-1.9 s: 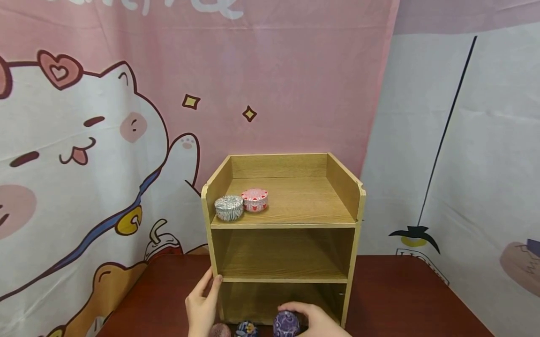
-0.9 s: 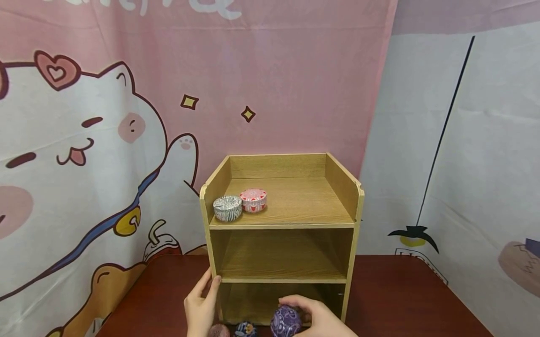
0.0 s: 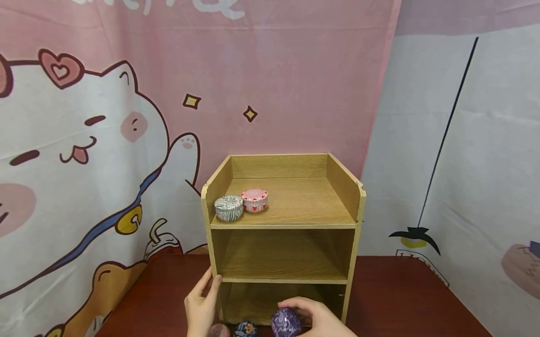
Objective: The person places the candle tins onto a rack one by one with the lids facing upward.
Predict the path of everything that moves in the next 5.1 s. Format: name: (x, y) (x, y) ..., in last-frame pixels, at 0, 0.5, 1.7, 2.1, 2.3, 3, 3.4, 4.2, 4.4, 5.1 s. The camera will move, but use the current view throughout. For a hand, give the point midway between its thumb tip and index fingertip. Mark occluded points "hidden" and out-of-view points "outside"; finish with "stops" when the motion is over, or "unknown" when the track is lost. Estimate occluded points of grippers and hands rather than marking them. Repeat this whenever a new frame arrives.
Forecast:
purple patterned candle tin: (286, 324) (287, 321) (301, 307) (302, 306) (303, 306) (303, 304) (303, 301) stops
right hand: (290, 323) (291, 320) (306, 300) (306, 301) (307, 302) (308, 301) (309, 300) (309, 298) (309, 298) (307, 294)

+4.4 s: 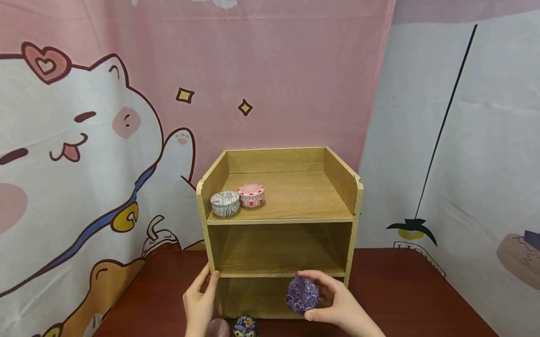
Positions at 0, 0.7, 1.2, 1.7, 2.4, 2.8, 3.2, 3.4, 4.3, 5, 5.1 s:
purple patterned candle tin: (302, 295) (299, 293) (299, 291) (297, 292) (297, 284) (295, 274) (292, 261) (290, 254) (285, 216) (279, 196) (278, 195)
right hand: (307, 292) (305, 288) (305, 286) (304, 290) (305, 282) (302, 272) (299, 259) (295, 251) (290, 215) (285, 194) (285, 193)

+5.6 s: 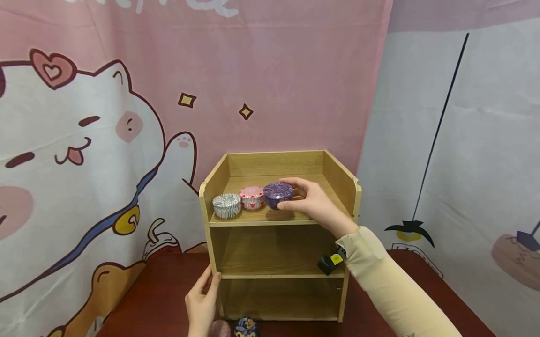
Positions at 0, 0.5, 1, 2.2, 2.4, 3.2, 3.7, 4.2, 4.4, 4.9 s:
right hand: (285, 193) (283, 199) (283, 200) (281, 202) (283, 199) (298, 196) (280, 278) (250, 320) (236, 335) outside

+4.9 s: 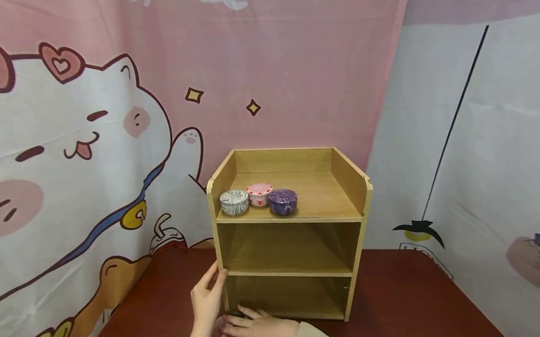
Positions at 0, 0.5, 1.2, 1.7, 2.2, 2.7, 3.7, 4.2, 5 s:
blue and yellow floral candle tin: hidden hidden (267, 328) (270, 326) (271, 323) (275, 317) (280, 310) stops
dusty pink patterned candle tin: (224, 327) (239, 327) stops
right hand: outside outside (264, 330) (266, 331) (269, 328) (272, 319) (276, 312) stops

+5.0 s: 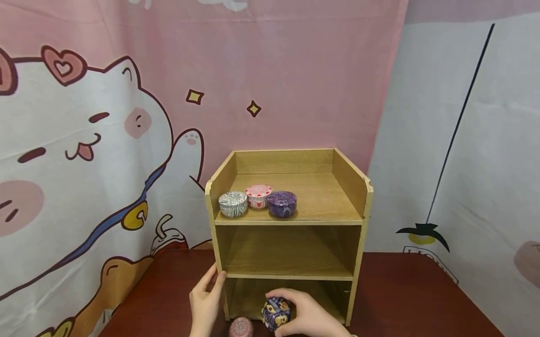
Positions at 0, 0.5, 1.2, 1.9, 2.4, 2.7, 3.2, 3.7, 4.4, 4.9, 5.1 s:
blue and yellow floral candle tin: (276, 314) (281, 320) (281, 315) (279, 312) (278, 307) (279, 303) (280, 302) (279, 298) (279, 293) (282, 284) (283, 281)
right hand: (275, 314) (279, 321) (281, 318) (277, 316) (278, 310) (278, 307) (277, 304) (277, 299) (278, 291) (283, 281) (284, 279)

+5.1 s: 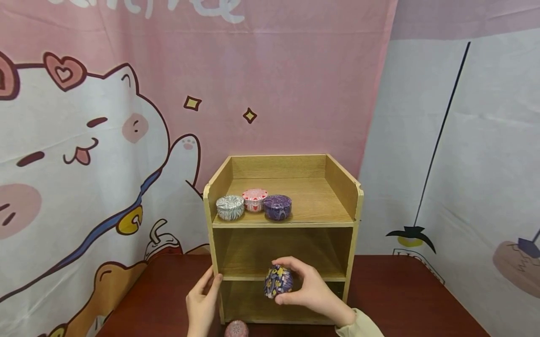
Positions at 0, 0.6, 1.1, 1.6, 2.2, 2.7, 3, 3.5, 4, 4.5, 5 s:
blue and yellow floral candle tin: (278, 282) (276, 266) (278, 261) (281, 253) (288, 240) (298, 221) (303, 209) (306, 194) stops
right hand: (280, 279) (279, 265) (281, 258) (285, 251) (293, 238) (303, 219) (308, 206) (310, 190) (310, 183) stops

